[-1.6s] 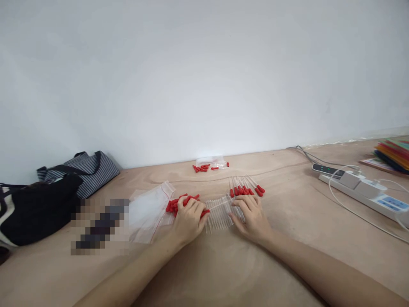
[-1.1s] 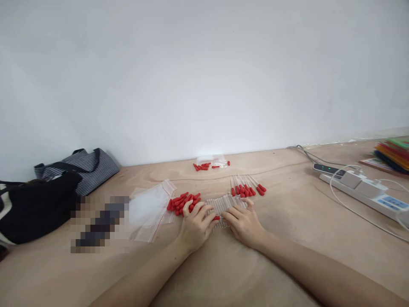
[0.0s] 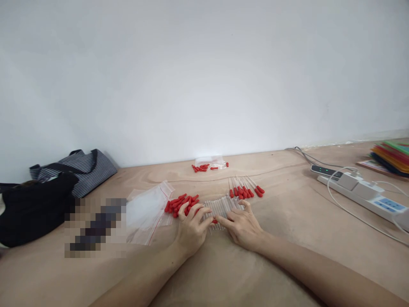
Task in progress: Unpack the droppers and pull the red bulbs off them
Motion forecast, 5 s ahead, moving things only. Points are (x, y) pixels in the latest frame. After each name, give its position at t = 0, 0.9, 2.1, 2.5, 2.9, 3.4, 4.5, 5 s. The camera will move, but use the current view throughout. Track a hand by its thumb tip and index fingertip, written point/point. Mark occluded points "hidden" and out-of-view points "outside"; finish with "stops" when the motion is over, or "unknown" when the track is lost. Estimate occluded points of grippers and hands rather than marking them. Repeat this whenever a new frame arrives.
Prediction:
clear dropper tube: (220, 221) (228, 210) hidden hidden hidden hidden hidden hidden
clear dropper tube: hidden (230, 185) (231, 184) (218, 209) (223, 220) (221, 221) (232, 206) hidden
red rubber bulb: hidden (231, 194) (232, 193) (206, 212) (216, 220) (216, 221) (180, 192) (181, 191)
left hand: (212, 219)/(214, 221) (199, 200)/(196, 202) (227, 180)/(224, 186) (207, 212)/(205, 215) (214, 221)/(214, 219) (214, 221)/(214, 221) (185, 192)/(181, 194) (190, 189)/(185, 196)
right hand: (229, 222)/(214, 217) (230, 210)/(226, 212) (233, 215)/(236, 220) (225, 214)/(223, 205) (225, 219)/(220, 219) (229, 220)/(217, 218) (238, 207)/(231, 206) (230, 212)/(229, 211)

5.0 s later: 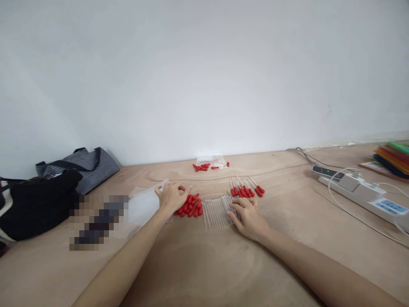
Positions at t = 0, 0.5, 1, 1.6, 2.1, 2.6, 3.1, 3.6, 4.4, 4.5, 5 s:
clear dropper tube: hidden hidden hidden (220, 223) (220, 224) (220, 225) (221, 224) (220, 225) (223, 203) (222, 204) hidden
red rubber bulb: hidden hidden hidden (210, 223) (213, 224) (213, 225) (215, 224) (215, 225) (183, 196) (183, 196) hidden
left hand: (191, 187)/(186, 194) (232, 185)/(227, 186) unknown
right hand: (230, 211)/(229, 210) (230, 218)/(231, 223) (234, 212)/(234, 217) (222, 225)/(218, 218) (229, 221)/(223, 222) (229, 226)/(217, 222) (225, 222)/(221, 224) (226, 225)/(216, 222) (226, 208)/(220, 212) (223, 209)/(220, 214) (223, 213)/(223, 216)

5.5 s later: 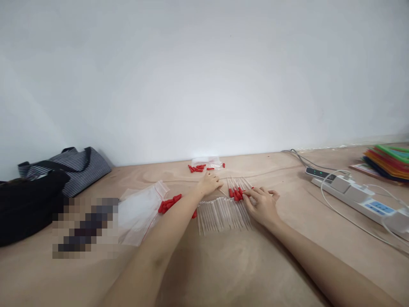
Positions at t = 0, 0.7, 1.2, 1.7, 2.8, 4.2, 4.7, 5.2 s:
clear dropper tube: (220, 190) hidden hidden (206, 199) (217, 227) (226, 214) hidden hidden
red rubber bulb: hidden hidden hidden (212, 221) (211, 227) (163, 202) hidden hidden
left hand: (218, 185)/(219, 188) (209, 205)/(209, 210) (200, 208)/(202, 209) (211, 215)/(213, 216) (212, 226)/(211, 227) (169, 195)/(167, 197) (159, 192)/(163, 197) (203, 224)/(208, 221)
right hand: (246, 194)/(244, 196) (237, 193)/(243, 197) (237, 192)/(239, 198) (214, 222)/(218, 225) (224, 226)/(216, 226) (226, 212)/(226, 212) (226, 211)/(227, 211) (234, 192)/(226, 193)

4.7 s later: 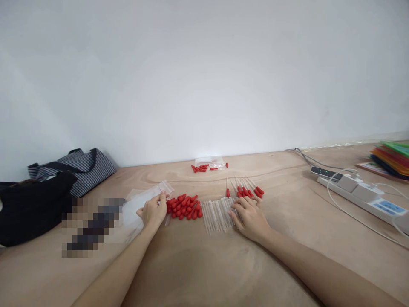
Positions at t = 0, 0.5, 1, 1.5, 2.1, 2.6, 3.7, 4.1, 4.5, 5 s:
clear dropper tube: (228, 183) (228, 183) (226, 186) (232, 206) (226, 223) (230, 216) (235, 211) hidden hidden hidden
red rubber bulb: (228, 194) (228, 194) (221, 191) (224, 205) (220, 223) (216, 219) (168, 207) hidden hidden hidden
left hand: (164, 192)/(167, 197) (209, 223)/(212, 220) (210, 226)/(214, 224) (211, 219)/(212, 208) (219, 224)/(220, 225) (213, 218)/(215, 219) (176, 200)/(173, 202) (185, 206)/(184, 203) (246, 266)/(255, 246) (258, 251)/(268, 231)
right hand: (231, 210)/(231, 210) (238, 192)/(230, 193) (223, 191)/(222, 188) (235, 206)/(227, 204) (226, 224)/(226, 225) (228, 218)/(231, 211) (238, 209)/(233, 213) (238, 202)/(237, 202) (236, 189)/(242, 191) (237, 188)/(238, 186)

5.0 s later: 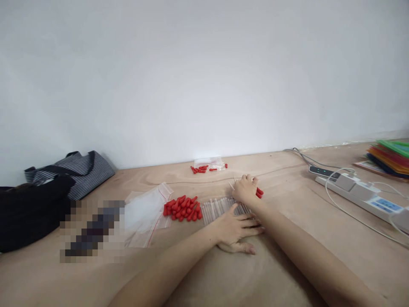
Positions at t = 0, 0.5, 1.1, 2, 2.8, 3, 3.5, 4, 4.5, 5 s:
clear dropper tube: hidden hidden (259, 183) (237, 221) (224, 231) (224, 233) (220, 230) (239, 205) hidden hidden
red rubber bulb: hidden hidden hidden (225, 231) (215, 232) (216, 232) (214, 230) (187, 207) hidden hidden
left hand: (259, 252)/(268, 232) (250, 244)/(259, 225) (243, 236)/(250, 224) (213, 214)/(219, 201) (216, 233)/(215, 234) (215, 233)/(213, 236) (214, 230)/(213, 234) (194, 203)/(188, 206) (203, 217)/(199, 212) (203, 219)/(202, 214)
right hand: (236, 188)/(237, 187) (232, 183)/(234, 184) (255, 184)/(258, 178) (238, 221)/(244, 221) (223, 230)/(225, 233) (226, 231)/(223, 234) (233, 232)/(217, 226) (242, 203)/(233, 201) (228, 205)/(224, 204) (239, 192)/(237, 191)

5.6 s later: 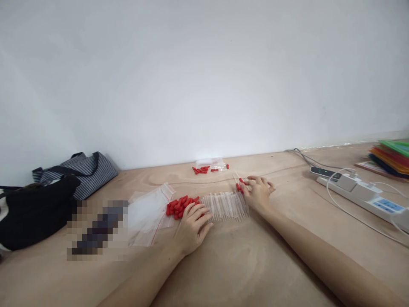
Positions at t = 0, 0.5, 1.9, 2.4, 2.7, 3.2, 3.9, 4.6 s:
clear dropper tube: (237, 177) (211, 203) (225, 229) (224, 227) (226, 217) (225, 204) hidden hidden
red rubber bulb: (242, 182) (218, 223) (220, 229) (219, 227) (210, 220) (186, 204) hidden hidden
left hand: (211, 223)/(215, 218) (216, 215)/(216, 225) (220, 229)/(220, 228) (216, 227)/(219, 228) (210, 220)/(212, 218) (193, 202)/(185, 205) (213, 246)/(219, 223) (213, 245)/(220, 224)
right hand: (243, 184)/(243, 187) (220, 230)/(220, 228) (230, 229)/(224, 228) (231, 228)/(217, 223) (237, 222)/(224, 213) (228, 205)/(222, 207) (227, 196)/(224, 195) (236, 175)/(238, 177)

